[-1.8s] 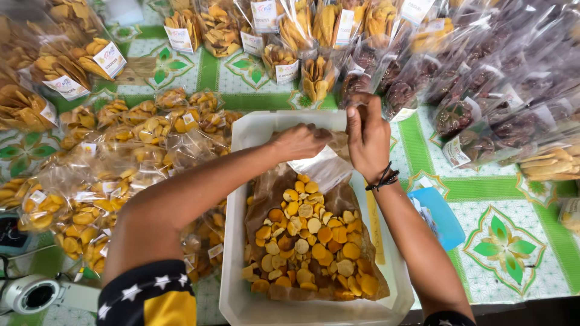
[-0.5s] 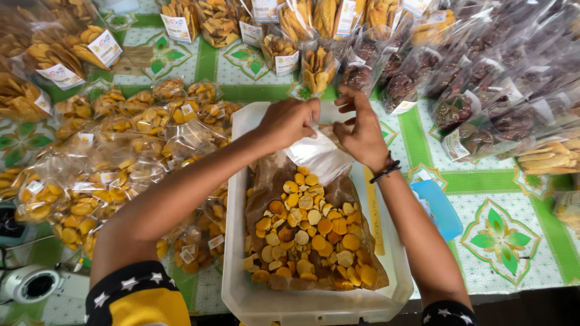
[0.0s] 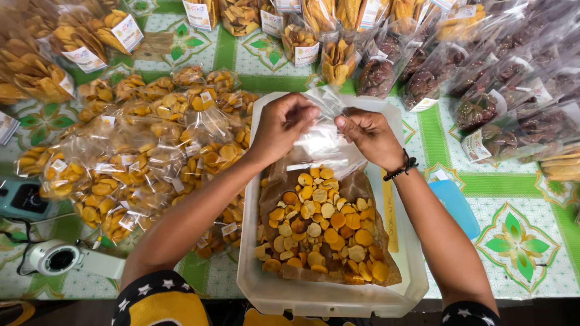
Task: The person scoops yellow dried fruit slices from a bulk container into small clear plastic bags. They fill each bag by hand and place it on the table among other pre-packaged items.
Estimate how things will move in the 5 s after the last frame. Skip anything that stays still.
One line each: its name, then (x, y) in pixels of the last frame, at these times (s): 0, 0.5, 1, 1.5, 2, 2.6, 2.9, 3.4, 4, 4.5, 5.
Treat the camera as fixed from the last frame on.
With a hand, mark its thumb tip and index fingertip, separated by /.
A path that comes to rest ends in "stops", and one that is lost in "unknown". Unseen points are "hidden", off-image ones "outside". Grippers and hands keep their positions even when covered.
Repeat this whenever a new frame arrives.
small clear plastic bag: (324, 134) (346, 165) (320, 148) (306, 142) (298, 139) (304, 162) (309, 163) (309, 167) (309, 167) (311, 167) (305, 160)
handful of yellow slices: hidden hidden hidden hidden hidden hidden hidden hidden hidden (367, 259) (365, 210)
left hand: (320, 117)/(318, 113) (324, 123)/(320, 130) (307, 94)/(328, 106) (280, 107)/(273, 104) (276, 114)/(257, 87) (278, 153)/(280, 148) (288, 160)/(286, 154) (291, 162)/(289, 157) (290, 163)/(289, 158) (292, 163)/(291, 158) (277, 156)/(277, 149)
right hand: (339, 124)/(341, 136) (357, 121)/(356, 129) (342, 172)/(330, 170) (336, 146)/(338, 149) (336, 154)/(328, 159) (360, 188)/(354, 180) (366, 253)/(364, 228) (368, 241)/(355, 230) (378, 279)/(366, 259) (373, 282)/(368, 266) (364, 202)/(346, 198)

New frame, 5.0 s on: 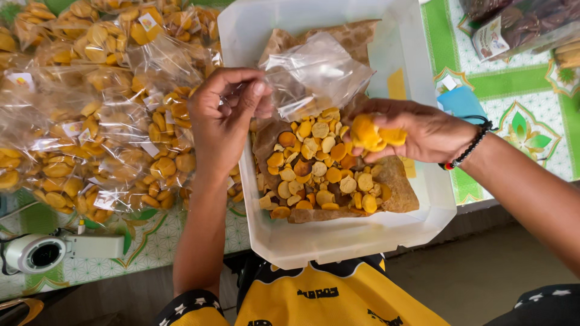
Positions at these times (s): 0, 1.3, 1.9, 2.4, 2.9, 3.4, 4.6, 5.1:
small clear plastic bag: (299, 86) (306, 67) (264, 61) (233, 71) (232, 85) (248, 90) (259, 85) (260, 89)
handful of yellow slices: (373, 134) (316, 55) (267, 91) (238, 96) (239, 102) (247, 102) stops
handful of yellow slices: hidden hidden hidden hidden hidden (343, 188) (317, 167) (339, 143)
left hand: (263, 86)/(262, 76) (282, 100)/(282, 68) (224, 78)/(265, 56) (208, 84)/(246, 75) (208, 94)/(242, 83) (215, 93)/(250, 85) (222, 94)/(250, 81) (220, 98)/(247, 78)
right hand: (373, 126)/(349, 124) (323, 58)/(298, 31) (304, 38)/(306, 15) (379, 177)/(350, 167) (364, 204)/(347, 193) (334, 205)/(335, 195) (310, 190)/(305, 186) (373, 207)/(372, 205)

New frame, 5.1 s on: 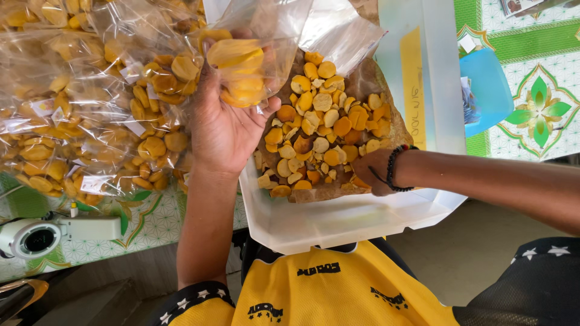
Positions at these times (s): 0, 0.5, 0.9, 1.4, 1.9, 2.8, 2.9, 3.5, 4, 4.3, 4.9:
small clear plastic bag: (252, 53) (286, 37) (279, 36) (279, 28) (292, 36) (289, 43) (287, 35) (270, 8) (247, 26) (247, 20) (237, 20)
handful of yellow slices: (237, 71) (258, 65) (256, 58) (245, 47) (270, 52) (286, 68) (284, 68) (280, 67) hidden hidden hidden
handful of yellow slices: (342, 113) (369, 83) outside outside outside outside outside (267, 7) hidden hidden hidden
left hand: (206, 65)/(236, 39) (219, 42)/(260, 34) (219, 41)/(256, 26) (269, 63)/(246, 18) (280, 64)/(271, 20) (239, 42)/(293, 33) (236, 40)/(290, 31) (239, 82)/(273, 9) (226, 35)/(251, 1) (257, 44)/(254, 12) (218, 53)/(246, 3)
right hand: (375, 178)/(374, 176) (360, 104)/(351, 85) (379, 32)/outside (409, 7)/outside (396, 21)/outside (315, 44)/outside (318, 38)/outside (339, 14)/outside (281, 23)/outside (260, 31)/(257, 26) outside

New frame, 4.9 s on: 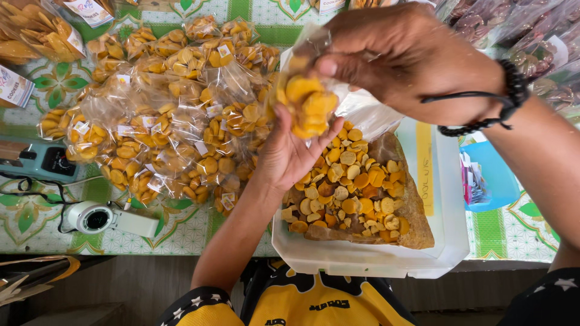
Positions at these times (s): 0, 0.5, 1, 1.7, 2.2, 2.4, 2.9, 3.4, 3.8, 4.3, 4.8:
small clear plastic bag: (304, 91) (295, 87) (275, 90) (312, 102) (322, 97) (329, 93) (314, 6) (262, 50) (270, 37) stops
small white paper label: hidden hidden (453, 178) (505, 99) (318, 110) (306, 105) hidden hidden hidden hidden hidden
left hand: (283, 110)/(307, 84) (260, 109)/(294, 94) (244, 112)/(278, 97) (281, 114)/(306, 104) (301, 113)/(320, 100) (296, 107)/(323, 95) (266, 165)/(239, 130) (224, 192)/(203, 180) (232, 194)/(237, 200) (234, 197)/(236, 197) (236, 193)/(235, 194)
right hand: (319, 74)/(312, 73) (522, 128)/(532, 102) (448, 185)/(455, 178) (523, 101)/(528, 105) (344, 87)/(340, 78) (367, 112)/(362, 83) outside (271, 45)/(269, 42) (327, 56)/(344, 48) (348, 97)/(336, 86) (358, 102)/(352, 99)

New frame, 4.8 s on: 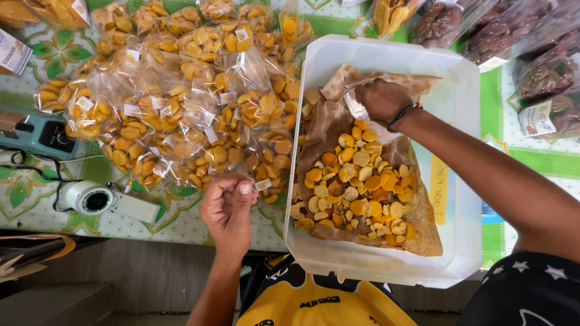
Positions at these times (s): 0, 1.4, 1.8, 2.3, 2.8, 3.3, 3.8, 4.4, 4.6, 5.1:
small clear plastic bag: (370, 116) (346, 113) (372, 111) (358, 146) (350, 102) (359, 110) (376, 122) (371, 138) (378, 143) (380, 149)
left hand: (246, 185)/(244, 186) (356, 142)/(323, 80) (341, 101)/(326, 114) (355, 147)/(346, 105) (300, 87)/(293, 76) (316, 99)/(315, 96) (318, 111)/(317, 118) (331, 129)/(325, 134) (339, 137)/(331, 141) (342, 142)/(336, 146)
right hand: (370, 102)/(364, 98) (362, 102)/(369, 95) (375, 81)/(383, 73) (363, 129)/(342, 126) (370, 129)/(354, 122) (390, 117)/(372, 115) (410, 124)/(403, 106) (421, 196)/(421, 189) (404, 197)/(409, 199) (413, 196)/(415, 194)

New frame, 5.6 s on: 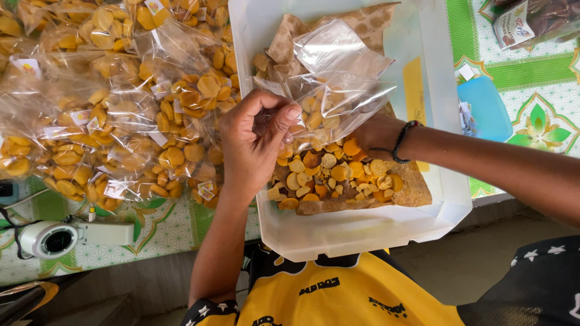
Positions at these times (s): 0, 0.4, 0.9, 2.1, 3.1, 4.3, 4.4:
small clear plastic bag: (335, 109) (336, 110) (334, 106) (314, 100) (329, 103) (326, 98) (324, 94)
handful of yellow slices: hidden hidden (343, 119) (361, 148) (359, 147) stops
left hand: (297, 107)/(290, 114) (298, 108)/(291, 114) (296, 108)/(290, 112) (277, 102)/(273, 108) (281, 107)/(278, 112) (285, 98)/(284, 102) (284, 97)/(282, 101)
right hand: (365, 152)/(367, 147) (348, 144)/(332, 121) (358, 114)/(343, 100) (355, 154)/(353, 162) (350, 163)/(343, 146) (359, 175)/(353, 166) (353, 159)/(352, 153)

